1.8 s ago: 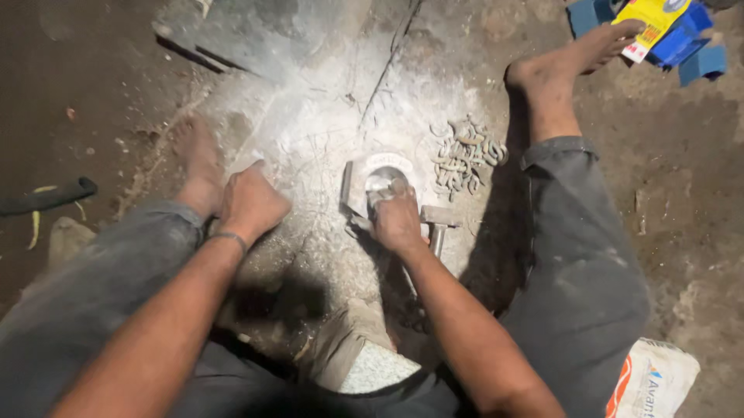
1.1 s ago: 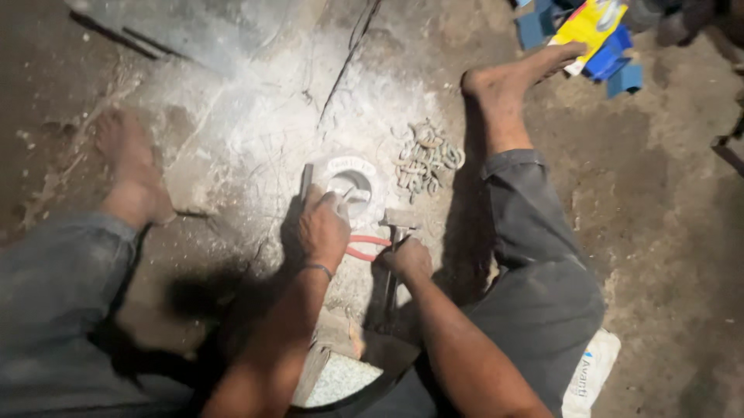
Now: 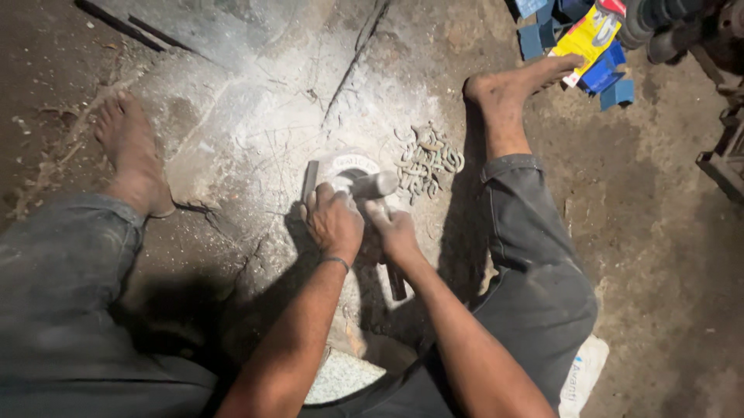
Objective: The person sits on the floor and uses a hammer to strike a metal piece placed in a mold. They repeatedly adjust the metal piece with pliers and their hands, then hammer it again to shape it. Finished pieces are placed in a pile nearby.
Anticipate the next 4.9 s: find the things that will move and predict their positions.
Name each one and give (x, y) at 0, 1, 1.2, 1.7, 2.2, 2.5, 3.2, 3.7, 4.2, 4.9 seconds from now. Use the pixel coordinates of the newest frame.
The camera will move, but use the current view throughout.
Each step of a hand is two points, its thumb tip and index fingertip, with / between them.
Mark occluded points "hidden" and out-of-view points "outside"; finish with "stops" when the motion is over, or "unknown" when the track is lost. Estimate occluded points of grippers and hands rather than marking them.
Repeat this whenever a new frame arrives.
metal hammer: (380, 207) (383, 209) (371, 212) (413, 199) (388, 204) (381, 206) (384, 210) (383, 207) (395, 274) (395, 274)
right hand: (371, 207)/(370, 228) (370, 210)/(377, 234) (366, 211)/(372, 222) (396, 208)/(394, 230) (380, 208)/(383, 229) (372, 205)/(376, 229) (381, 214)/(383, 233) (370, 208)/(376, 224) (383, 222)/(394, 210) (371, 245)/(389, 241)

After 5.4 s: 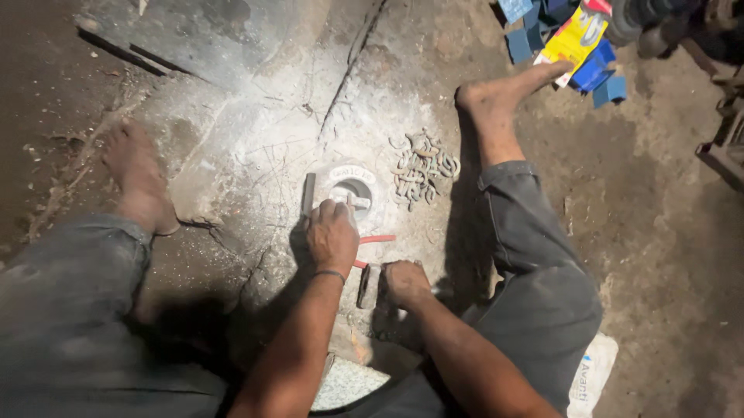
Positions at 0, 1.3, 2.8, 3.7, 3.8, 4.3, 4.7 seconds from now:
metal hammer: (384, 288) (389, 229) hidden (418, 238) stops
small metal sleeve: (350, 200) (346, 202) (383, 190) hidden hidden hidden hidden
left hand: (347, 214)/(345, 214) (343, 208)/(339, 212) (387, 209)/(379, 200) (347, 147)/(337, 132) (349, 148)/(340, 131) (353, 148)/(343, 132) (357, 149)/(346, 132)
right hand: (392, 288)/(390, 279) (380, 242)/(391, 250) (388, 198)/(383, 198) (357, 241)/(356, 226) (365, 233)/(359, 222) (369, 230)/(363, 217) (375, 251)/(376, 241)

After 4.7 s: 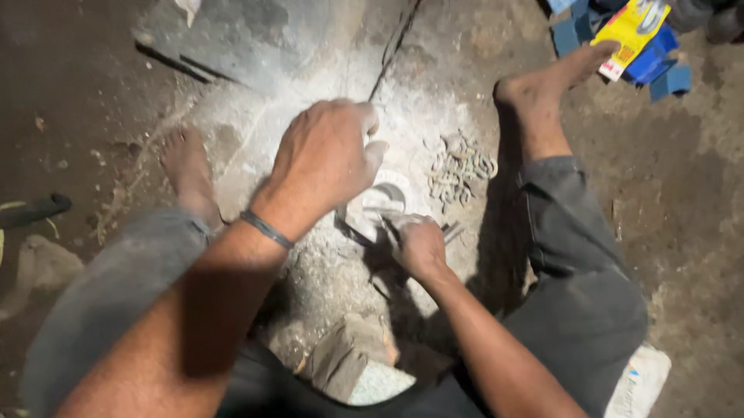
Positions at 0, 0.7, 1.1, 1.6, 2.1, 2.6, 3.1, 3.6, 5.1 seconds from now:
metal hammer: (449, 235) (449, 235) (449, 235) (449, 235) (411, 283) (361, 227) (371, 228) (364, 276) hidden
red-handled pliers: (387, 255) (387, 255) (387, 255) (387, 255) (387, 255) (387, 255) (387, 255) (387, 255) (415, 253)
small metal sleeve: hidden (404, 176) (424, 160) (423, 164) (361, 200) (358, 200) (356, 201) (353, 202) (365, 144)
thin metal pin: (380, 211) (420, 187) hidden hidden hidden hidden hidden hidden hidden
left hand: (377, 143)/(366, 125) (419, 188)/(414, 174) (422, 167)/(427, 162) (417, 171)/(426, 163) (343, 192)/(346, 187) (325, 191)/(330, 192) (323, 190)/(330, 185) (328, 192)/(332, 184) (356, 145)/(365, 137)
right hand: (400, 244)/(400, 233) (418, 195)/(421, 182) (425, 244)/(429, 237) (419, 293)/(415, 285) (404, 271)/(403, 262) (365, 228)/(363, 240) (368, 235)/(371, 250) (367, 283)/(380, 277) (404, 283)/(410, 296)

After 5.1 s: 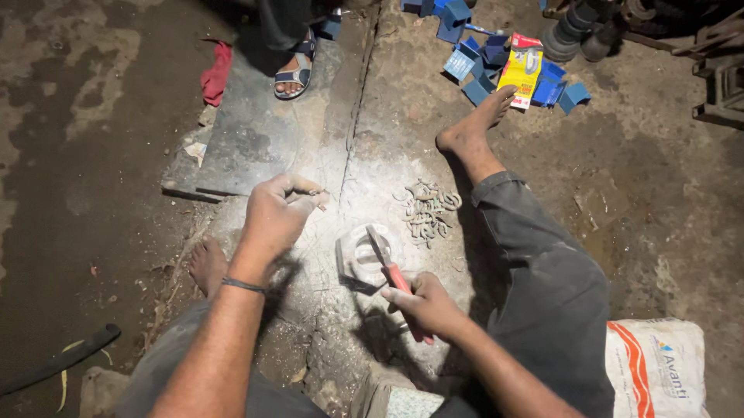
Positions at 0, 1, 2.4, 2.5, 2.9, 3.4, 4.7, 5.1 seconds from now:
red-handled pliers: (393, 274) (381, 260) (374, 266) (375, 265) (380, 260) (380, 272) (382, 331) (387, 314)
small metal sleeve: (322, 197) (330, 201) (332, 207) (331, 207) (334, 207) (321, 188) (333, 215) (332, 215)
left hand: (315, 200)/(320, 193) (329, 205)/(330, 204) (331, 206)/(330, 207) (331, 206)/(331, 206) (333, 209)/(333, 210) (320, 191)/(323, 191) (327, 222)/(334, 214) (331, 219)/(335, 218)
right hand: (391, 301)/(402, 313) (379, 286)/(380, 267) (370, 289)/(372, 282) (370, 287)/(374, 280) (375, 283)/(377, 269) (373, 290)/(374, 276) (398, 344)/(398, 336) (399, 328)/(397, 321)

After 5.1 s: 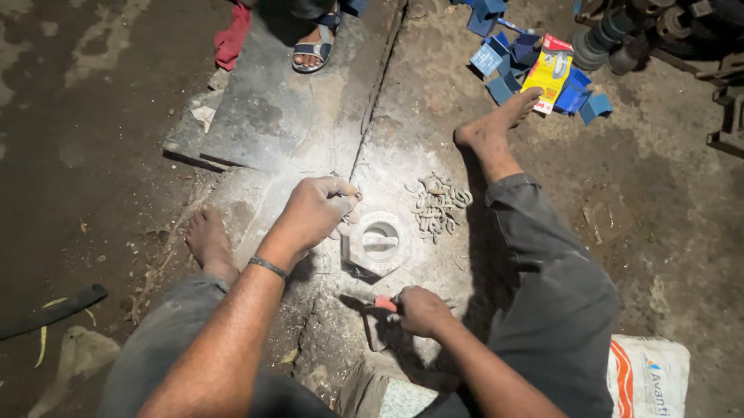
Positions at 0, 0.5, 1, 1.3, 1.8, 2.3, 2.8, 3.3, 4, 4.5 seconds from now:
red-handled pliers: (385, 303) (411, 242) (373, 333) (372, 350) (380, 343) (388, 335) stops
small metal sleeve: (355, 196) (361, 205) (347, 171) (322, 153) (335, 158) (340, 157) (351, 163) (372, 175) stops
thin metal pin: hidden hidden hidden hidden hidden hidden (377, 238) (385, 205) (377, 201) (381, 193)
left hand: (353, 201)/(357, 200) (353, 209)/(362, 209) (345, 174)/(344, 172) (321, 156)/(319, 156) (330, 166)/(326, 164) (331, 161)/(329, 161) (350, 171)/(357, 170) (373, 182)/(374, 186) (372, 182)/(374, 181) (374, 177)/(377, 174)
right hand: (399, 319)/(396, 312) (406, 269)/(409, 248) (387, 347)/(386, 337) (377, 348)/(378, 336) (357, 281)/(356, 275) (368, 279)/(363, 271) (391, 239)/(392, 235) (398, 210)/(402, 204) (387, 209)/(387, 208) (389, 193)/(386, 204)

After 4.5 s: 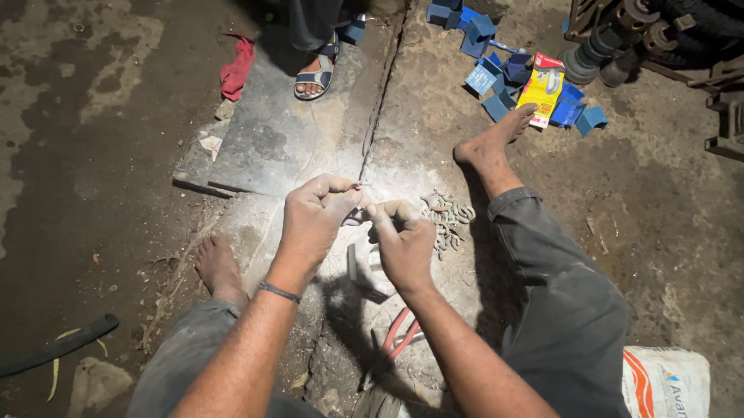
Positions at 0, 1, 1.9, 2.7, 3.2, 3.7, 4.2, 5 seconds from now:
red-handled pliers: (388, 352) (388, 352) (388, 352) (378, 359) (379, 336) (387, 332) (399, 306) (420, 235)
small metal sleeve: (357, 187) (357, 206) (302, 170) (311, 171) (327, 169) (340, 173) (353, 182) (360, 191)
left hand: (355, 192)/(358, 190) (350, 206)/(355, 201) (304, 178)/(304, 175) (312, 174)/(322, 173) (332, 174)/(343, 176) (341, 179)/(349, 182) (346, 192)/(355, 185) (350, 199)/(363, 192)
right hand: (371, 206)/(369, 217) (358, 222)/(357, 233) (377, 235)/(380, 238) (378, 353)/(374, 336) (397, 352)/(401, 340) (398, 351)/(400, 324) (409, 330)/(419, 323) (413, 257)/(415, 231)

